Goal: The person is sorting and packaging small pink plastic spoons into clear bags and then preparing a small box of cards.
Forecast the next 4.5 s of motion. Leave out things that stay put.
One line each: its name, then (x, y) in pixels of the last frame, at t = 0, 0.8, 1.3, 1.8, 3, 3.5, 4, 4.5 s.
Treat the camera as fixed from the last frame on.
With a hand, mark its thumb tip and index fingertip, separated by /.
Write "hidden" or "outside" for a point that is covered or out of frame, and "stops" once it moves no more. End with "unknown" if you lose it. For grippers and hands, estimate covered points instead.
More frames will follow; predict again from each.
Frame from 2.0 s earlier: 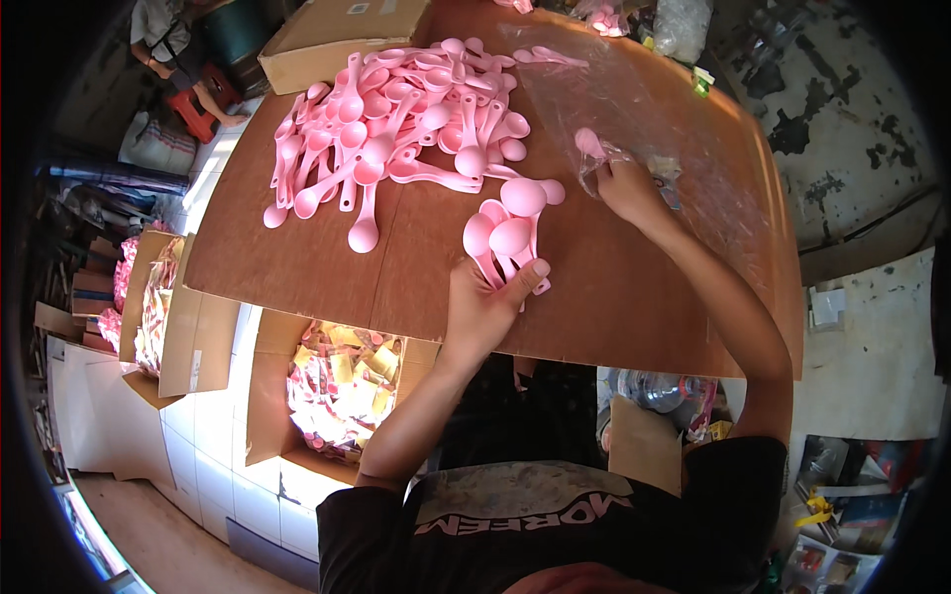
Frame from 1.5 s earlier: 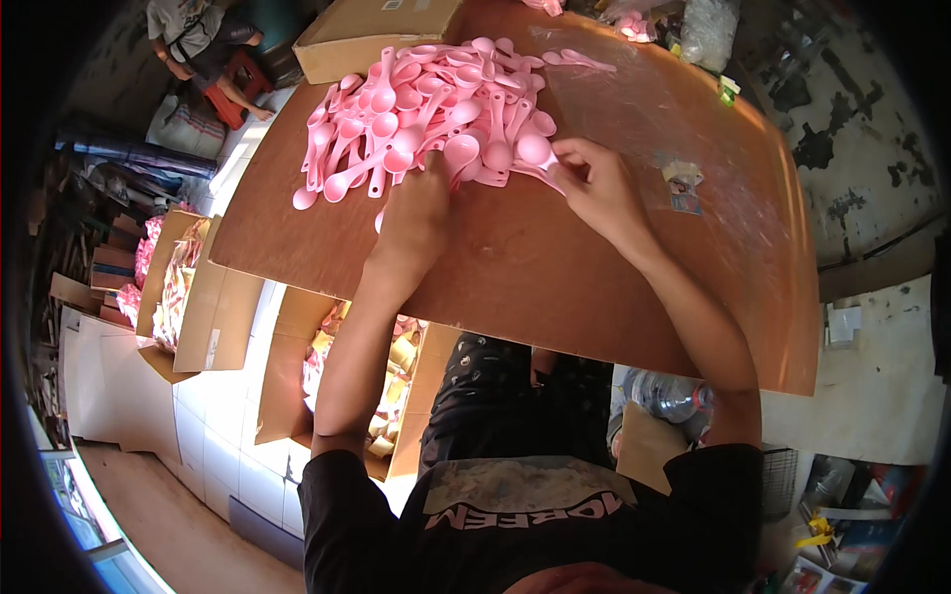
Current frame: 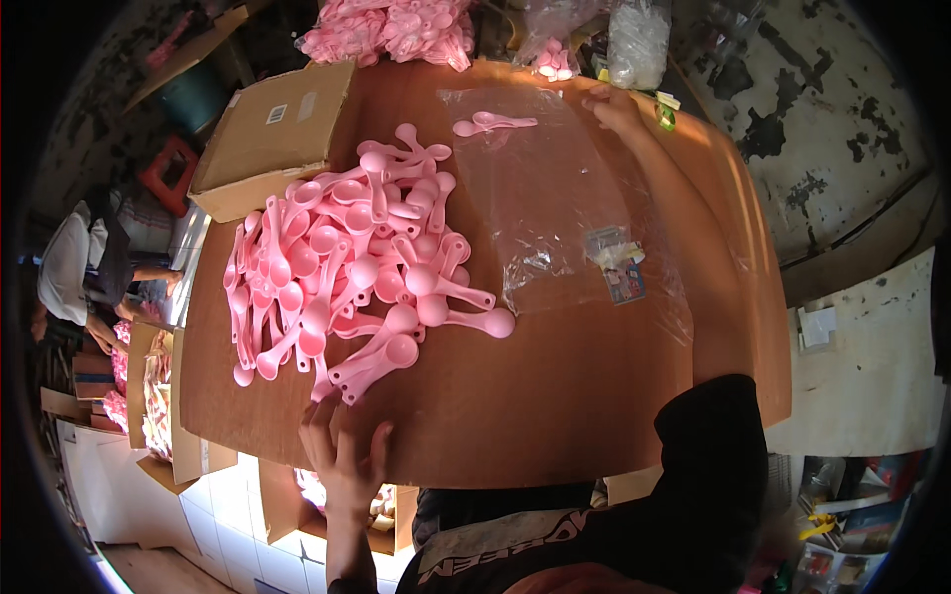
pair of pink spoons: (492, 123) (492, 123) (492, 123) (493, 166) (788, 330) (799, 269) (704, 33) (581, 21)
empty clear plastic bag: (538, 200) (538, 200) (535, 190) (551, 186) (573, 272) stops
clear bag of pink spoons: (553, 52) (553, 52) (553, 52) (553, 52) (567, 96) (520, 85) (519, 115) (485, 63)
left hand: (381, 426)/(354, 405) (374, 437)/(376, 428) (539, 278)/(553, 259) (587, 317)/(593, 266) (450, 90)/(437, 91) outside (602, 43)/(610, 32) (592, 78)/(618, 68)
right hand: (575, 100)/(580, 93) (651, 143)/(651, 132) (527, 216)/(515, 205) (521, 160)/(522, 143) (782, 366)/(772, 302) (796, 273)/(778, 249) outside (558, 5)/(570, 16)

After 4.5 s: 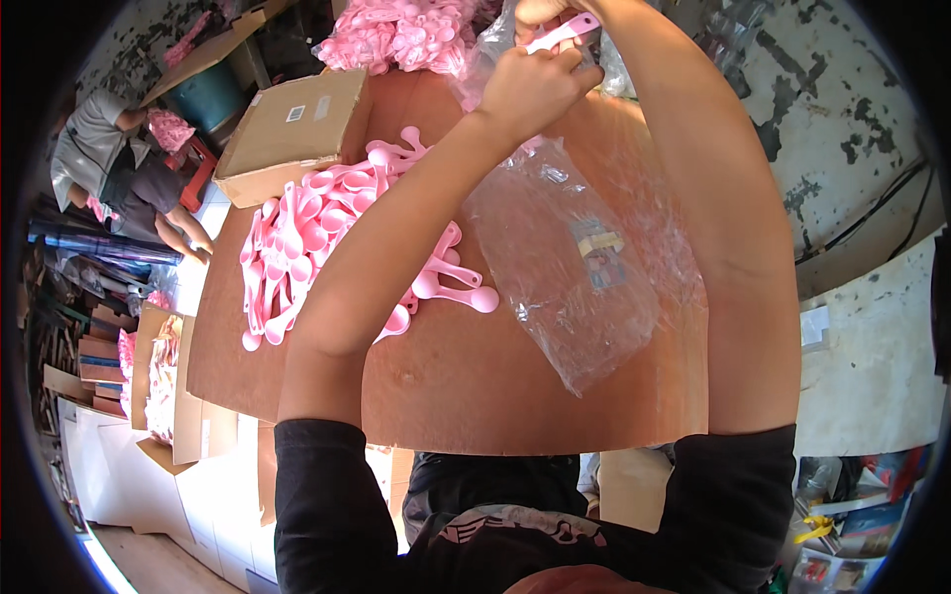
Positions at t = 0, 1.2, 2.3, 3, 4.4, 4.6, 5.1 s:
clear bag of pink spoons: (483, 71) (531, 81) (616, 348) (577, 357) (533, 415) (527, 414) (501, 436)
left hand: (570, 81)/(592, 72) (496, 51)/(503, 90) (552, 367)/(553, 332) (517, 330)/(514, 294) (454, 390)/(491, 346) (443, 404)/(449, 341) (513, 461)/(528, 425)
right hand: (540, 19)/(551, 28) outside (730, 339)/(715, 307) (652, 351)/(655, 323) (577, 423)/(580, 392) (553, 415)/(565, 360) (541, 446)/(537, 399)

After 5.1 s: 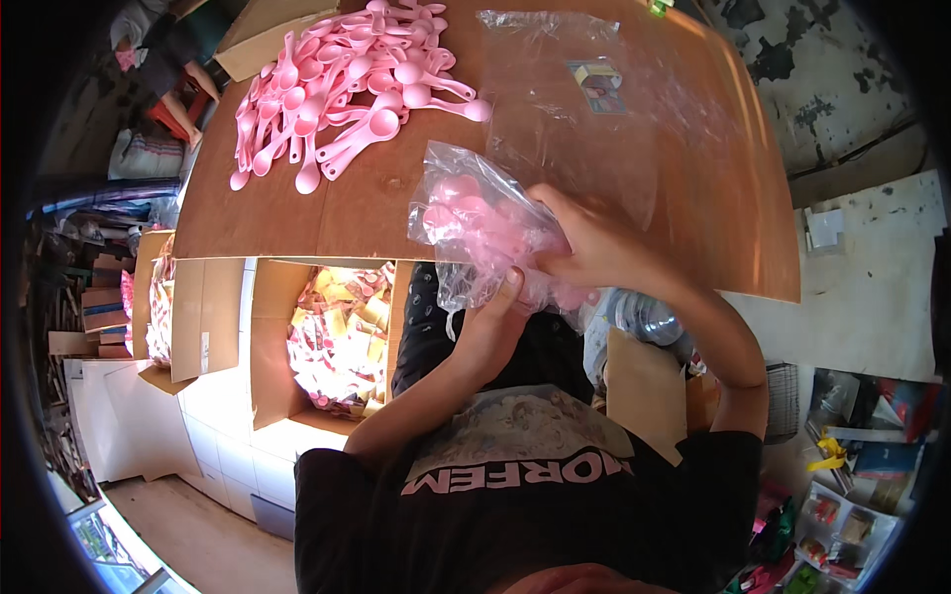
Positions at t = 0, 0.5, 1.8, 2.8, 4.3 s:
empty clear plastic bag: (565, 104) (565, 104) (565, 104) (565, 104) (522, 165)
clear bag of pink spoons: (493, 238) (489, 252) outside outside outside
left hand: (507, 269)/(526, 243) (498, 265)/(528, 254) (529, 279)/(530, 223) (516, 276)/(529, 232) (507, 223)/(505, 137)
right hand: (541, 257)/(534, 200) (523, 308)/(517, 232) outside outside (535, 244)/(557, 124)

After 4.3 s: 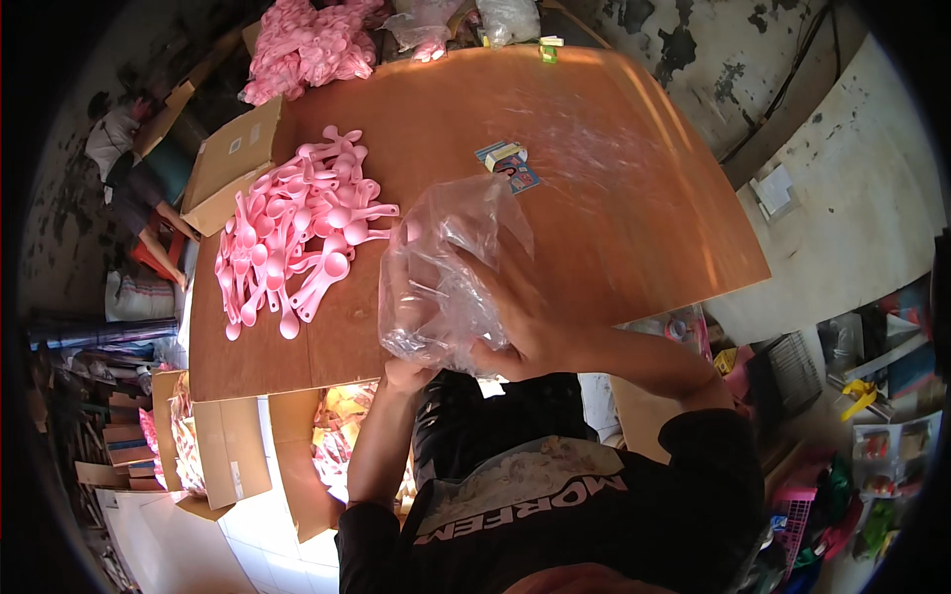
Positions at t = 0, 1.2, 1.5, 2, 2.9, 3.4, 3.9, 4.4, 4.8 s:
empty clear plastic bag: (450, 275) (394, 319) (433, 371) (458, 428) (429, 310) (471, 264) (393, 215) (437, 112) hidden
bag stuffed with clear plastic: (508, 19) (508, 19) (508, 19) (516, 3) (392, 123) (352, 125) (375, 123) (402, 100) (384, 124)
left hand: (444, 333)/(427, 258) (382, 302)/(388, 289) (416, 369)/(413, 360) (442, 408)/(442, 401) (411, 313)/(397, 301) (468, 317)/(411, 238) (341, 154)/(337, 139) (377, 100)/(376, 90) (422, 112)/(430, 125)
right hand: (466, 346)/(445, 251) (400, 161)/(373, 140) (478, 42)/(496, 22) (502, 34)/(518, 23) (490, 97)/(466, 86) (449, 298)/(415, 214) (383, 214)/(361, 184) (411, 120)/(395, 104) (395, 136)/(373, 114)

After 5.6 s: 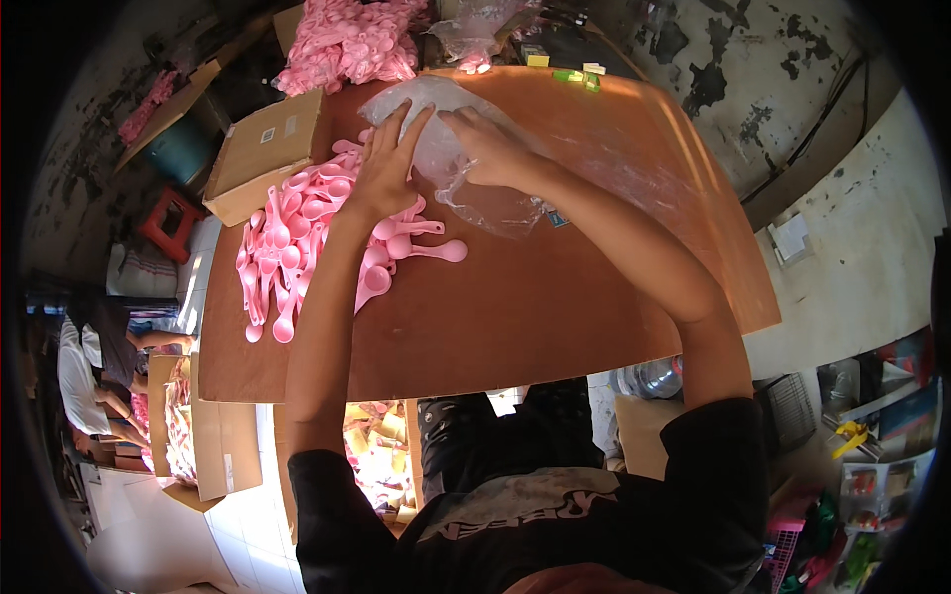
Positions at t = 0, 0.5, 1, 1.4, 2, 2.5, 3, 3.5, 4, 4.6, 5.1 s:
bag stuffed with clear plastic: (446, 146) (458, 109) (445, 116) (403, 129) (441, 23) (522, 21) (543, 48) stops
thick green-banded card stack: (535, 56) (535, 56) (532, 50) (528, 47) (580, 31) (656, 64) (675, 89) (665, 137) (522, 285) stops
thin stack of blue cards: (556, 217) (556, 217) (556, 217) (556, 217) (556, 217) (556, 217) (556, 217) (556, 217) (556, 217) (556, 217) (527, 202)
cream paper band: (552, 184) (552, 184) (552, 184) (552, 184) (552, 184) (552, 184) (552, 184) (552, 184) (552, 184) (549, 184) (524, 178)
left hand: (414, 177)/(431, 106) (415, 124)/(439, 104) (415, 123)/(417, 108) (364, 120)/(362, 105) (374, 19)/(365, 14) outside outside (510, 11)/outside (471, 320)/(471, 291) (514, 270)/(508, 241) (535, 200)/(502, 181)
right hand: (461, 161)/(439, 110) (563, 63)/(546, 68) (530, 60)/(531, 48) (520, 62)/(519, 53) (583, 34)/(586, 32) (668, 68)/(668, 69) (694, 104)/(693, 102) (698, 165)/(699, 156) (538, 325)/(538, 314) (561, 190)/(542, 177) (539, 186)/(522, 168)

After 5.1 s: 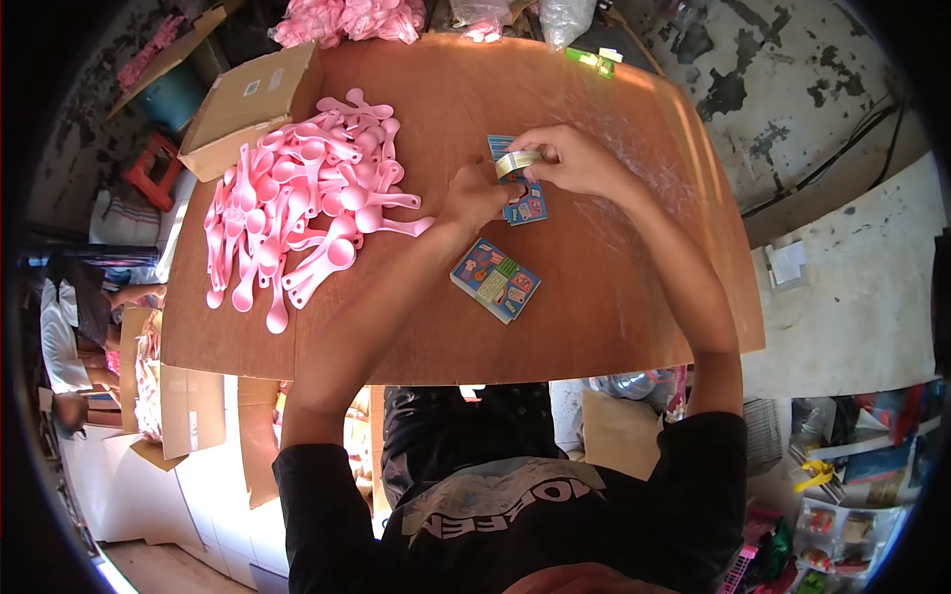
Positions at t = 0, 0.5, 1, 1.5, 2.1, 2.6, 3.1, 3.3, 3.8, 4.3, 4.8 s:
thick green-banded card stack: (495, 281) (495, 281) (495, 281) (495, 281) (495, 281) (495, 281) (495, 281) (495, 281) (495, 281) (493, 280) (415, 287)
thin stack of blue cards: (519, 186) (495, 164) (488, 143) (530, 184) (518, 167) (522, 191) (522, 190) (518, 187) (529, 206) (526, 217) (526, 217)
cream paper band: (519, 160) (581, 90) (608, 68) stops
left hand: (527, 186)/(496, 160) (479, 182)/(474, 140) (496, 153)/(490, 138) (514, 195)/(516, 172) (512, 184)/(511, 167) (514, 201)/(513, 154) (522, 199)/(524, 142) (523, 196)/(531, 155) (493, 170)/(482, 132) (462, 292)/(436, 253) (398, 272)/(395, 259)
right hand: (534, 171)/(518, 150) (582, 84)/(587, 80) (564, 75)/(559, 69) (522, 162)/(531, 131) (594, 158)/(590, 141) (532, 201)/(530, 186) (524, 199)/(523, 185) (521, 199)/(520, 183) (535, 206)/(526, 196) (496, 303)/(515, 240) (487, 316)/(510, 273)

